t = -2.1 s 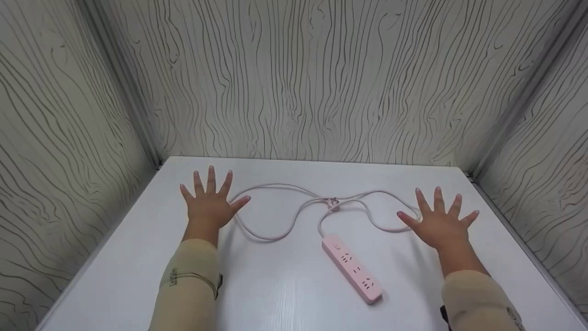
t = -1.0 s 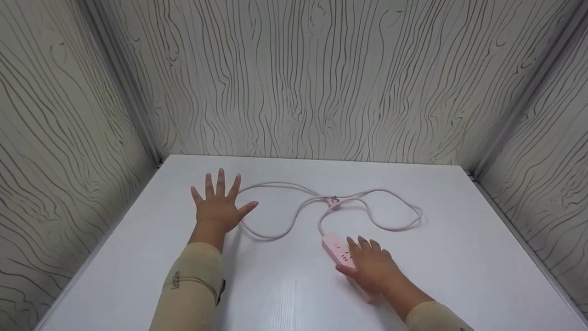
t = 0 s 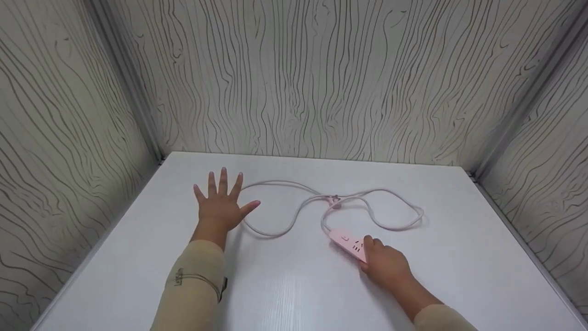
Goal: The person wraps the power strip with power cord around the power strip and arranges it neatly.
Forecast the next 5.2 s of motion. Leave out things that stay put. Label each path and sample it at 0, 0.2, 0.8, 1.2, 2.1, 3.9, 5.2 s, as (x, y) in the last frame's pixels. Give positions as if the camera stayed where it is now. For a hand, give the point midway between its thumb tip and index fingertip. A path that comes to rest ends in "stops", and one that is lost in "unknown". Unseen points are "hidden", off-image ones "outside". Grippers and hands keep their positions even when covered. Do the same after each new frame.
pink power strip with cord: (358, 251) (361, 244) (362, 226) (355, 225) (340, 222) (326, 219) (349, 219)
left hand: (258, 196) (258, 196) (272, 198) unknown
right hand: (370, 261) (373, 256) (374, 241) (367, 240) (349, 239) (333, 232) (362, 235)

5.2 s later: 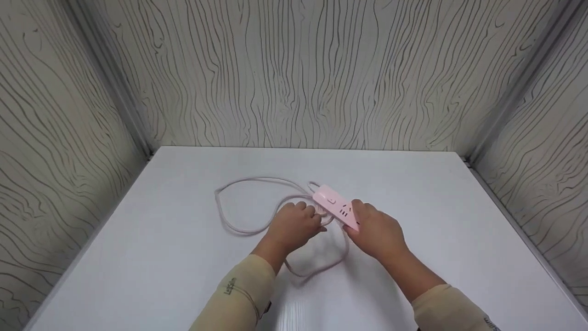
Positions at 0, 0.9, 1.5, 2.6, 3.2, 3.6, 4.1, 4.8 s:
pink power strip with cord: (342, 211) (343, 211) (346, 223) (337, 236) (332, 227) (330, 226) (328, 211) (336, 198)
right hand: (356, 226) (356, 226) (360, 231) (345, 245) (338, 238) (334, 237) (339, 223) (350, 214)

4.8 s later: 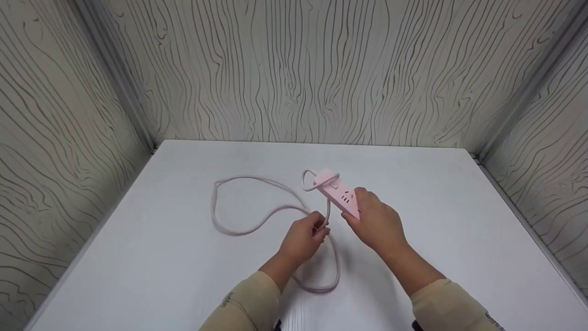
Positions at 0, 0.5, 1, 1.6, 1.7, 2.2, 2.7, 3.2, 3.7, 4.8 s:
pink power strip with cord: (343, 195) (354, 195) (365, 191) (365, 195) (365, 197) (358, 223) (359, 227) (357, 244) (340, 248) (323, 235)
left hand: (336, 235) (333, 238) (327, 243) (325, 235) (324, 235) (323, 230) (326, 225) (329, 223) stops
right hand: (357, 212) (368, 210) (378, 208) (380, 211) (381, 213) (375, 232) (378, 236) (376, 251) (354, 253) (334, 240)

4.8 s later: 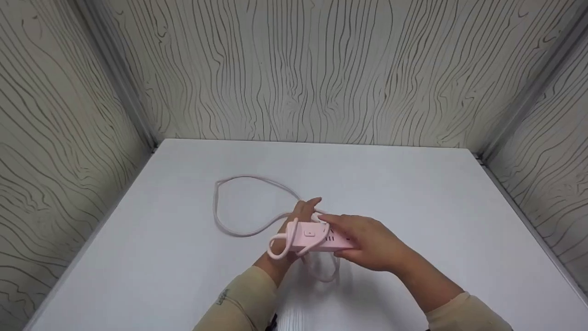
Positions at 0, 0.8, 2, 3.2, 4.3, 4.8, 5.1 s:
pink power strip with cord: (324, 236) (338, 214) (343, 207) (339, 214) (316, 231) (318, 231) (324, 228)
left hand: (328, 221) (284, 215) (266, 227) (269, 202) (343, 218) (339, 218) (317, 213)
right hand: (335, 242) (351, 225) (356, 220) (354, 226) (330, 241) (333, 238) (338, 235)

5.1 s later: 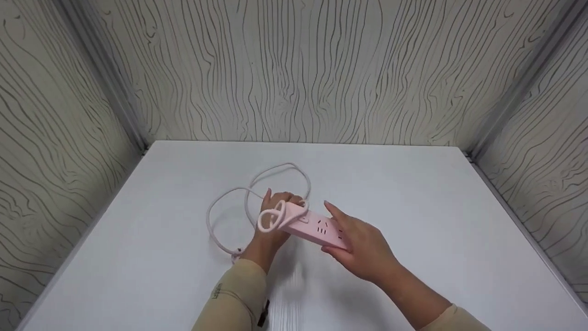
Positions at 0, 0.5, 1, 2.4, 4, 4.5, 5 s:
pink power strip with cord: (317, 228) (325, 211) (343, 203) (351, 235) (335, 254) (332, 231) (322, 222)
left hand: (310, 213) (321, 225) (326, 242) (330, 242) (338, 241) unknown
right hand: (331, 234) (338, 220) (355, 215) (366, 244) (347, 262) (343, 242) (336, 234)

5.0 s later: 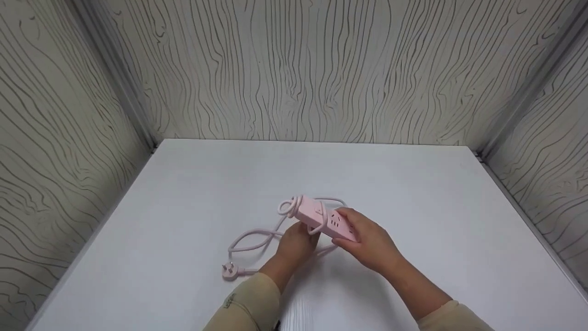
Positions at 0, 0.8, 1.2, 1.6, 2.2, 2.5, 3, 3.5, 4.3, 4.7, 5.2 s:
pink power strip with cord: (328, 221) (344, 203) (356, 194) (355, 196) (360, 199) (364, 195) (349, 203) (358, 202) (365, 199) (373, 198) (377, 201)
right hand: (342, 233) (357, 218) (367, 211) (369, 213) (372, 215) (374, 214) (360, 215) (367, 214) (374, 211) (383, 211) (386, 213)

